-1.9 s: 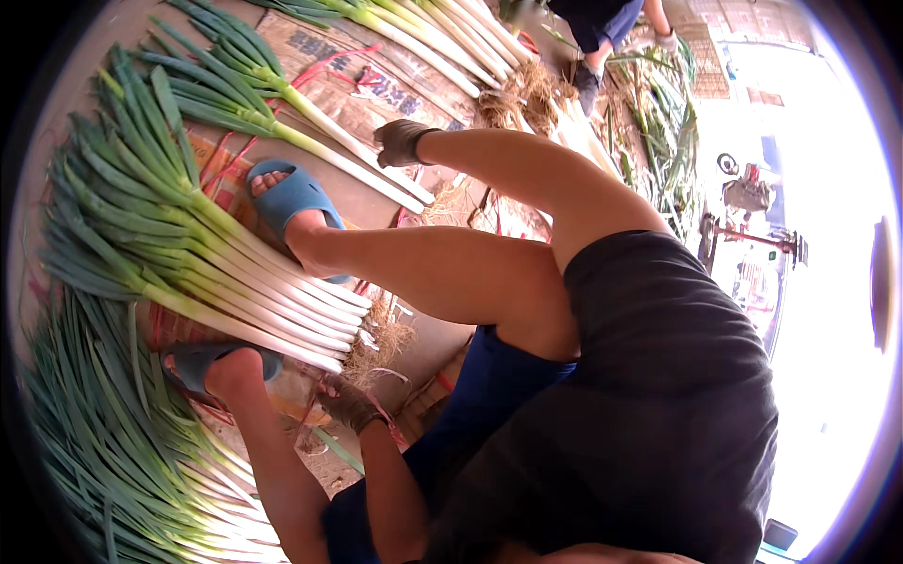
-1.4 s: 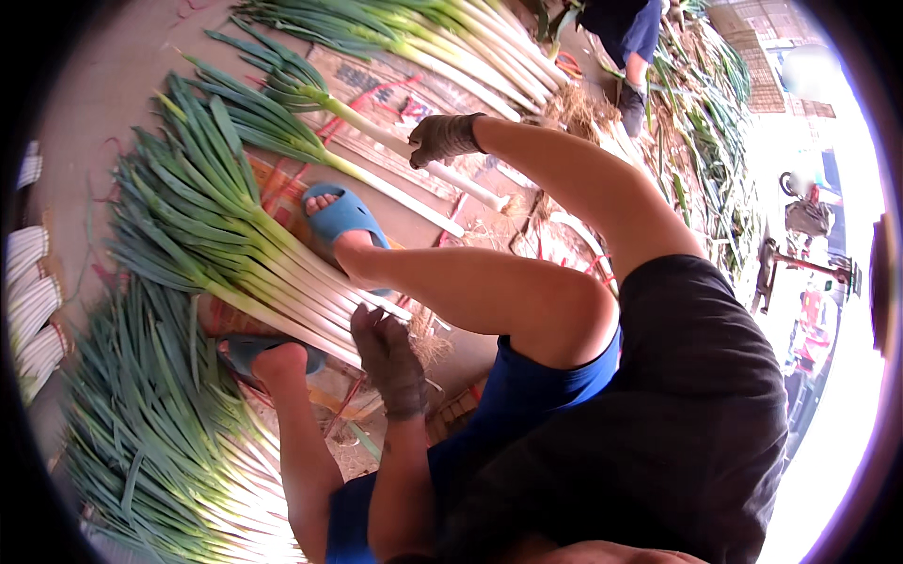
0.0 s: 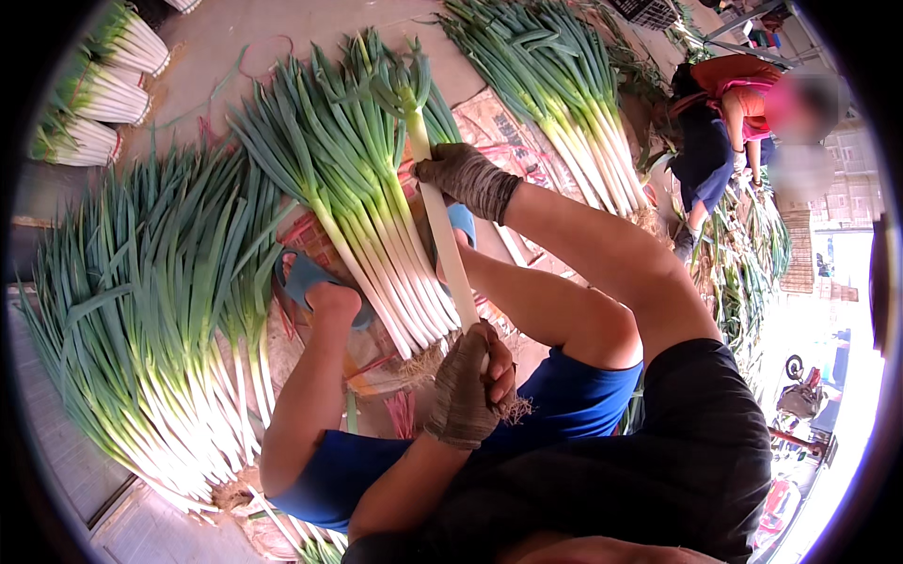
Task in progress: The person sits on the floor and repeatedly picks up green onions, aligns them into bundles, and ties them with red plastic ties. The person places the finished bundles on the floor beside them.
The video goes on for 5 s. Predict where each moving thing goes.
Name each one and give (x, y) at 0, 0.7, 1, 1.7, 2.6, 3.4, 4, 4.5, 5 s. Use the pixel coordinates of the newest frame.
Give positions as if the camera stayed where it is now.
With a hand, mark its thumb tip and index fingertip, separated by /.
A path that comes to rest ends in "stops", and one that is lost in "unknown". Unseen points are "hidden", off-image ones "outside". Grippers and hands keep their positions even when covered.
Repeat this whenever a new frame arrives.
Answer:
long green onion: (420, 148) (392, 9) (407, 174) (417, 238) hidden hidden hidden hidden hidden
long green onion: hidden hidden hidden hidden (214, 410) (261, 364) (257, 384) (269, 483) (134, 384)
left hand: (478, 325)/(498, 336) (455, 202)/(469, 208) (470, 308)/(475, 312) (476, 329)/(475, 329) (289, 404)/(266, 376) (276, 420)/(258, 409) (300, 487)/(307, 496) outside (291, 538)/(297, 517)
right hand: (412, 167)/(416, 167) (373, 24)/(377, 30) (405, 192)/(412, 180) (428, 218)/(435, 220) (503, 198)/(492, 178) (407, 225)/(393, 234) (489, 280)/(470, 258) (416, 500)/(391, 482) (415, 242)/(401, 229)

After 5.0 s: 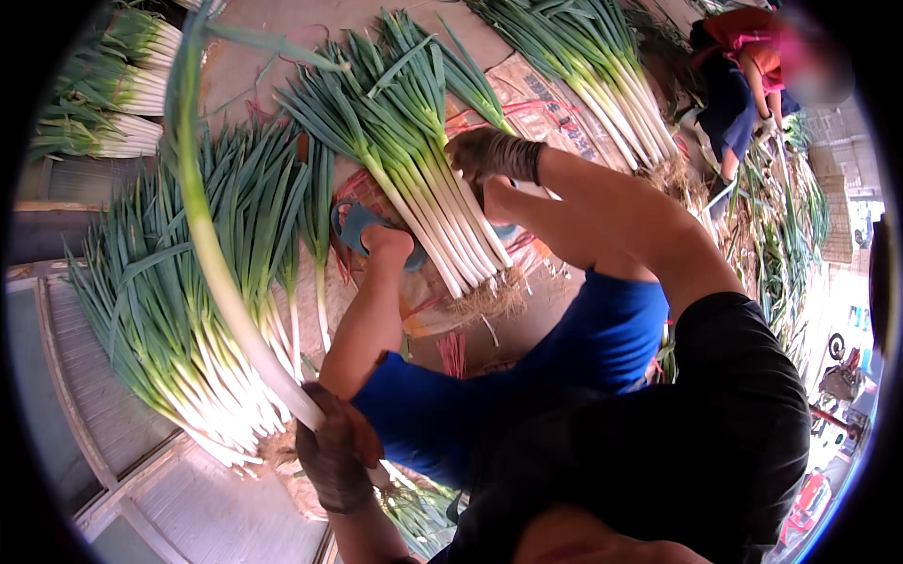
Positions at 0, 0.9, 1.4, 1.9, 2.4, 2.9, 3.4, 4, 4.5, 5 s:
long green onion: (206, 247) (279, 186) (281, 191) (308, 198) (370, 152) (425, 208) (422, 204) (425, 200) hidden hidden
left hand: (331, 419)/(340, 411) (321, 264)/(327, 267) (327, 275)/(329, 278) (368, 289)/(363, 287) (465, 278)/(459, 271) (489, 296)/(490, 294) (476, 302)/(461, 314) (474, 290)/(460, 288) (311, 325)/(300, 317) (343, 371)/(332, 366)
right hand: (463, 177)/(450, 168) (394, 50)/(391, 50) (389, 50)/(396, 48) (340, 196)/(332, 192) (363, 159)/(359, 159) (424, 214)/(427, 193) (422, 216)/(425, 193) (424, 208)/(422, 180) (512, 149)/(494, 128) (523, 206)/(500, 186)

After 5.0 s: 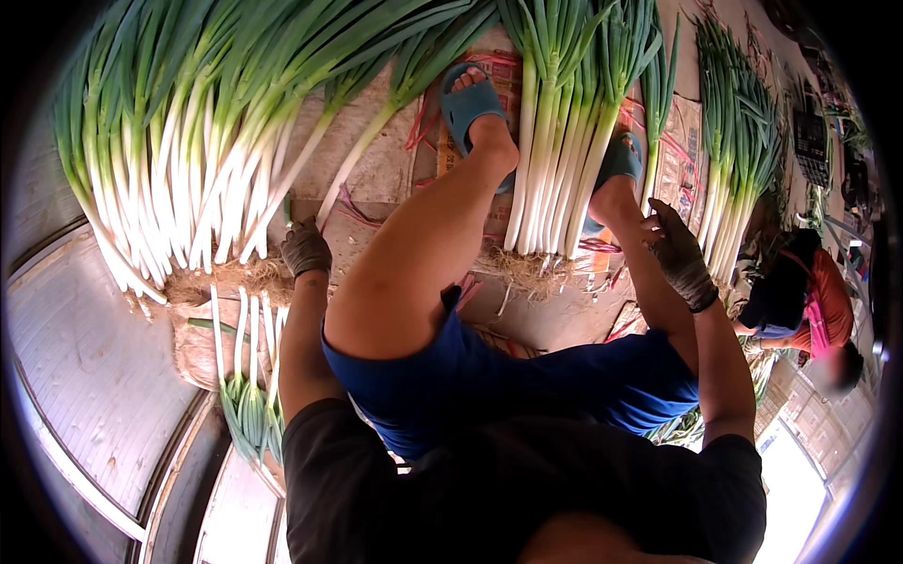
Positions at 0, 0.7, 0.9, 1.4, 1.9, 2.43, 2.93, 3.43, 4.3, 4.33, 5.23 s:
long green onion: (374, 130) (367, 185) (388, 266) (645, 74) (568, 118) (560, 134) hidden hidden hidden hidden hidden
long green onion: (322, 127) (322, 127) (322, 127) (322, 127) (322, 127) (322, 127) (322, 127) (313, 141) (350, 220) (347, 240) (684, 37)
left hand: (316, 236)/(306, 222) (282, 431)/(303, 425) (355, 545)/(363, 526) (513, 399)/(508, 393) (551, 257)/(552, 262) (553, 256)/(554, 257) (610, 250)/(592, 219) (282, 215)/(269, 205) (308, 385)/(309, 398) (310, 409)/(313, 420) (580, 320)/(574, 325)
right hand: (654, 238)/(651, 206) (385, 400)/(371, 377) (324, 407)/(320, 412) (730, 81)/(696, 70) (583, 108)/(598, 98) (589, 122)/(595, 103) (597, 146)/(598, 131) (644, 231)/(638, 204) (580, 350)/(569, 324) (566, 363)/(554, 338) (739, 78)/(717, 74)

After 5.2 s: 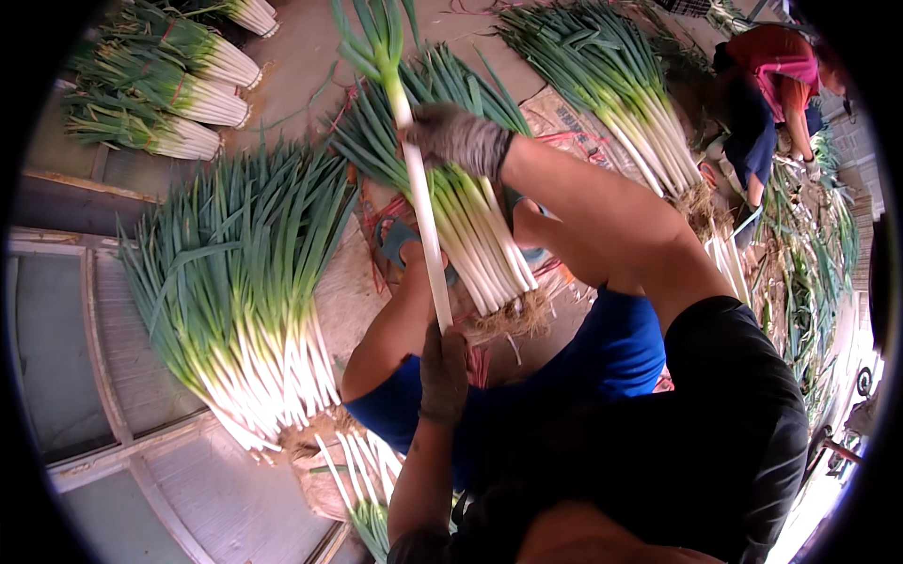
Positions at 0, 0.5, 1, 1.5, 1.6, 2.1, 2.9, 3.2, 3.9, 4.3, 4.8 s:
long green onion: (404, 120) (472, 208) (465, 230) (477, 213) (479, 210) (484, 217) hidden hidden hidden hidden hidden
long green onion: hidden hidden hidden hidden hidden hidden hidden (283, 338) (308, 308) (303, 300) (488, 131)
left hand: (452, 328)/(462, 334) (517, 298)/(523, 300) (519, 317)/(524, 320) (531, 311)/(529, 319) (533, 307)/(531, 313) (534, 302)/(540, 306) (503, 251)/(482, 236) (286, 352)/(279, 350) (317, 389)/(323, 387) (367, 440)/(363, 420) (526, 288)/(529, 290)
right hand: (396, 131)/(398, 140) (460, 207)/(465, 194) (451, 226)/(456, 215) (465, 215)/(470, 201) (470, 209)/(472, 191) (467, 206)/(457, 184) (499, 218)/(484, 198) (508, 236)/(490, 215) (479, 278)/(466, 257) (395, 408)/(384, 387) (478, 142)/(472, 136)

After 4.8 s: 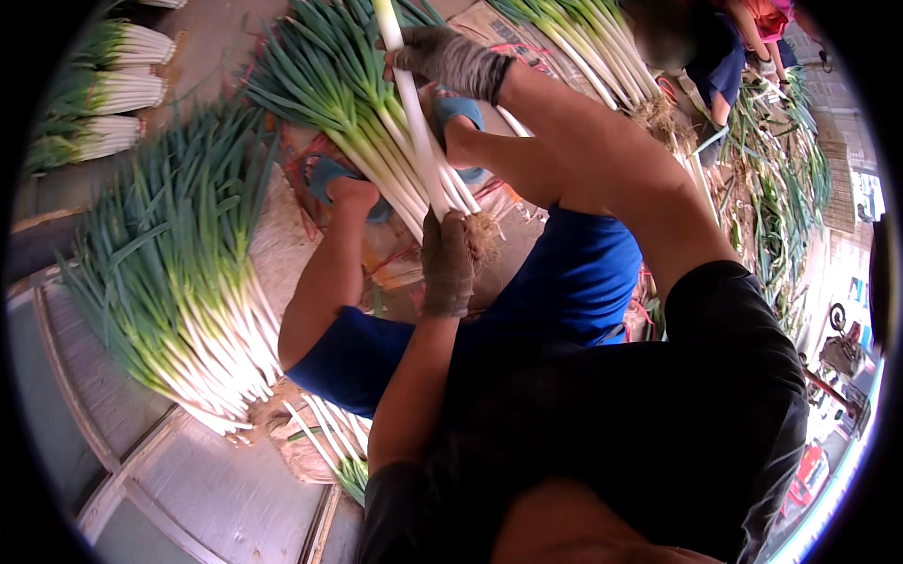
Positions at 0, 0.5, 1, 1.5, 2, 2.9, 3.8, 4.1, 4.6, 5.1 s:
long green onion: (392, 42) (427, 114) (424, 116) (401, 109) hidden hidden hidden hidden hidden hidden
long green onion: (508, 117) (508, 117) (508, 117) (508, 117) (508, 117) (464, 87) (504, 127) (408, 113) (383, 87) (394, 148)
left hand: (458, 214)/(463, 216) (499, 219)/(505, 219) (496, 222)/(499, 225) (480, 234)/(482, 238) (421, 275)/(408, 267) (441, 271)/(429, 257) (575, 192)/(589, 212) (480, 257)/(481, 247) (441, 216)/(441, 211) (463, 245)/(471, 246)
right hand: (382, 57)/(378, 53) (429, 128)/(450, 95) (429, 124)/(448, 92) (420, 111)/(429, 103) (577, 150)/(572, 139) (539, 170)/(541, 162) (612, 180)/(578, 211) (471, 95)/(452, 115) (363, 51)/(360, 42) (386, 149)/(389, 129)

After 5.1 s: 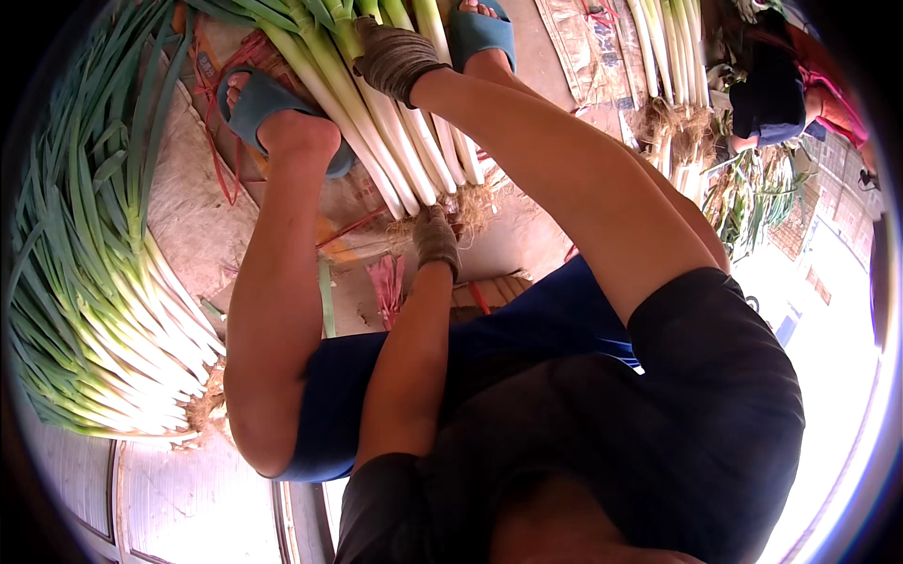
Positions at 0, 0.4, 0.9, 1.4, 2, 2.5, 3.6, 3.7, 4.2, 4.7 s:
long green onion: (356, 54) (326, 76) hidden hidden hidden hidden hidden hidden hidden hidden
long green onion: hidden hidden hidden (155, 305) (130, 328) (240, 451) (351, 3) (359, 28) (363, 44) (364, 47)
left hand: (434, 202)/(444, 204) (426, 204)/(437, 204) (487, 228)/(457, 199) (183, 339)/(170, 345) (210, 399)/(217, 398) (397, 521)/(395, 517) (423, 190)/(450, 183) (426, 197)/(444, 190) (448, 198)/(451, 201) (444, 198)/(448, 201)
right hand: (357, 63)/(368, 33) (321, 77)/(323, 40) (463, 44)/(440, 16) (550, 146)/(517, 103) (525, 163)/(500, 128) (405, 511)/(378, 502) (348, 24)/(346, 20) (361, 58)/(365, 53) (366, 58)/(367, 22) (369, 69)/(369, 31)

